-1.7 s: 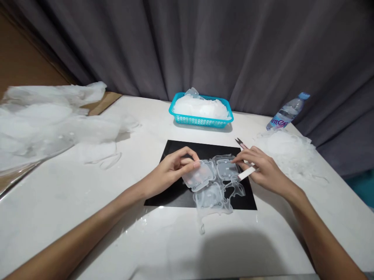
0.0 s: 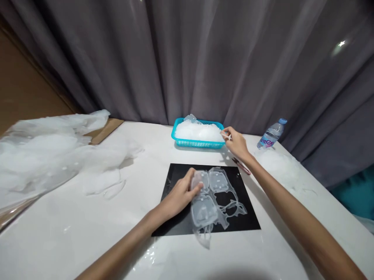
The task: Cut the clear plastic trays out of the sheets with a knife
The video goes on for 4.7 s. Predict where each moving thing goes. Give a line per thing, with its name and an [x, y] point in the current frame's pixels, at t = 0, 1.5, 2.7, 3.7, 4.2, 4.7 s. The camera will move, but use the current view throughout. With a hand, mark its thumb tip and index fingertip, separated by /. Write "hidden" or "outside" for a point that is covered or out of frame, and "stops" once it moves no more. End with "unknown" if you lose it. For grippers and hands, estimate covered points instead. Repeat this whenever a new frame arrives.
white-handled knife: [227, 138] [237, 186] [235, 188] [225, 177] [215, 187] [224, 185]
clear plastic tray sheet: [213, 201] [202, 199] [202, 198] [202, 196] [198, 201] [200, 197]
left hand: [204, 182]/[198, 183] [202, 194]/[209, 193] [202, 197]/[212, 191] [209, 179]/[204, 163] [210, 193]/[206, 188] [214, 182]/[208, 185]
right hand: [222, 134]/[220, 136] [216, 188]/[216, 187] [216, 189]/[215, 190] [229, 179]/[221, 176] [214, 186]/[215, 188] [211, 188]/[212, 185]

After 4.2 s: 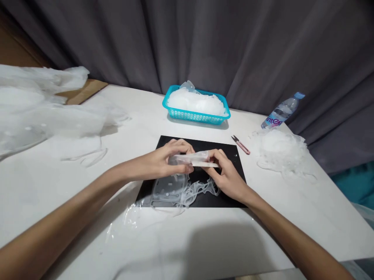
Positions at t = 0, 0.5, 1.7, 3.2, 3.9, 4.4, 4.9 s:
white-handled knife: [205, 164] [215, 162] hidden [219, 157] [218, 173] [227, 155] [227, 155]
clear plastic tray sheet: [183, 177] [185, 173] [193, 180] [208, 177] [211, 182] [209, 179] [213, 180]
small clear plastic tray: hidden [187, 150] [190, 156] [204, 159] [205, 169] [203, 166] [205, 162]
left hand: [197, 170]/[194, 165] [203, 158]/[197, 162] [206, 172]/[198, 159] [204, 163]/[196, 162] [211, 163]/[201, 176] [199, 160]/[189, 170] [200, 156]/[192, 163]
right hand: [203, 163]/[205, 165] [199, 165]/[202, 162] [205, 166]/[203, 161] [209, 158]/[207, 150] [211, 158]/[206, 160] [224, 145]/[226, 149] [219, 151]/[222, 146]

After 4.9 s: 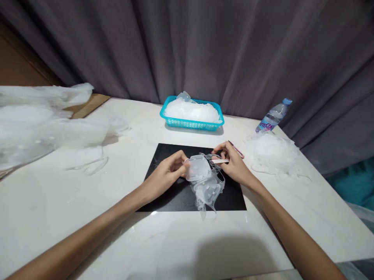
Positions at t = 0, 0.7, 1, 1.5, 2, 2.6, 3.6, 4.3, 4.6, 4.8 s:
white-handled knife: [220, 161] [212, 180] [212, 181] [220, 160] [213, 189] [218, 182] [202, 182] [201, 194] [230, 169] [219, 163]
clear plastic tray sheet: [207, 185] [202, 189] [205, 191] [210, 176] [207, 179] [207, 176] [201, 174] [190, 182] stops
small clear plastic tray: [198, 168] [189, 169] [188, 173] [185, 183] [190, 181] [184, 166] hidden hidden hidden hidden
small clear plastic tray: hidden hidden hidden [206, 158] [204, 158] [205, 157] [201, 155] [179, 162] stops
left hand: [193, 162]/[186, 169] [201, 173]/[196, 168] [202, 178]/[197, 175] [196, 191]/[192, 190] [196, 178]/[193, 188] [186, 158]/[189, 168] [200, 170]/[201, 155] [183, 178]/[183, 164] [184, 183]/[189, 163] [185, 184]/[190, 160]
right hand: [213, 157]/[215, 152] [205, 172]/[201, 173] [205, 173]/[204, 176] [218, 157]/[219, 157] [199, 180]/[201, 179] [219, 188]/[220, 178] [213, 174]/[206, 179] [195, 195]/[199, 187] [214, 159]/[207, 166] [203, 157]/[193, 167]

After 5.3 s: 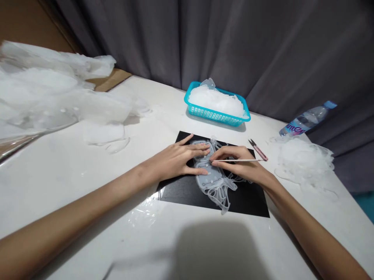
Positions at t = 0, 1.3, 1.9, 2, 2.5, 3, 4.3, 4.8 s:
white-handled knife: [237, 160] [254, 161] [216, 164] [214, 162] [222, 168] [221, 168] [223, 182] [232, 179]
clear plastic tray sheet: [212, 174] [214, 172] [214, 177] [213, 177] [217, 181] [217, 186] [213, 189] [217, 189]
small clear plastic tray: [200, 152] [202, 150] [204, 153] [207, 151] [202, 154] [205, 153] [201, 167] [203, 165]
left hand: [209, 176]/[214, 153] [207, 174]/[212, 151] [207, 155]/[198, 156] [208, 152]/[199, 153] [215, 160]/[211, 161] [217, 159]/[213, 162] [213, 172]/[207, 168] [214, 170]/[210, 167]
right hand: [213, 164]/[211, 163] [227, 154]/[227, 157] [215, 164]/[213, 155] [215, 163]/[212, 160] [214, 164]/[212, 165] [215, 167]/[219, 169] [215, 167]/[214, 170] [217, 169]/[217, 171]

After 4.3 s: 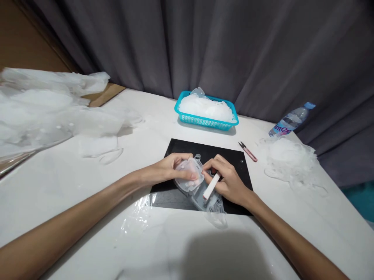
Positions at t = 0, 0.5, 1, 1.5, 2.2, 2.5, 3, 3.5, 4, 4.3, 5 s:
white-handled knife: [212, 186] [220, 182] [220, 183] [207, 192] [202, 193] [203, 194] [201, 193] [201, 214] [209, 195] [223, 179] [198, 214]
clear plastic tray sheet: [202, 194] [205, 193] [204, 187] [203, 188] [205, 189] [207, 194] [207, 194] [199, 180] [202, 186] [204, 186] [199, 168]
small clear plastic tray: [190, 173] [191, 171] [191, 167] [188, 161] [188, 159] [189, 159] [191, 159] [196, 160] [199, 162] [214, 163] hidden
left hand: [200, 177]/[196, 173] [201, 175]/[199, 173] [200, 169]/[197, 165] [198, 158]/[193, 157] [197, 155]/[186, 156] [199, 165]/[188, 156] [204, 164]/[195, 163] [202, 161]/[194, 156] [198, 172]/[203, 168] [193, 170]/[193, 174] [201, 164]/[204, 163]
right hand: [204, 172]/[203, 175] [205, 174]/[205, 176] [212, 166]/[212, 165] [197, 179]/[197, 170] [198, 173]/[197, 176] [199, 172]/[199, 175] [202, 172]/[201, 180] [193, 183]/[191, 181] [205, 171]/[201, 169] [222, 156]/[222, 161] [190, 185]/[190, 185]

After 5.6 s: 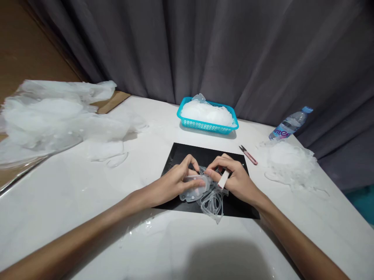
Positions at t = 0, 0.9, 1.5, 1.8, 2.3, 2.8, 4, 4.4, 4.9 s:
white-handled knife: [223, 179] [221, 170] [221, 184] [221, 190] [223, 171] [228, 195] [307, 151] [268, 166] [240, 184]
clear plastic tray sheet: [204, 193] [212, 188] [206, 190] [206, 191] [213, 189] [211, 188] [216, 184] [214, 180] [210, 180]
left hand: [207, 181]/[197, 173] [203, 189]/[201, 192] [204, 174]/[200, 173] [206, 179]/[202, 181] [204, 182]/[205, 182] [198, 174]/[201, 171] [212, 195]/[213, 174] [211, 197]/[208, 163] [201, 184]/[209, 176]
right hand: [205, 171]/[206, 176] [220, 166]/[217, 168] [206, 177]/[203, 179] [207, 179]/[207, 182] [217, 160]/[217, 159] [213, 174]/[209, 173] [298, 143]/[306, 149] [265, 151]/[244, 155] [216, 182]/[215, 181]

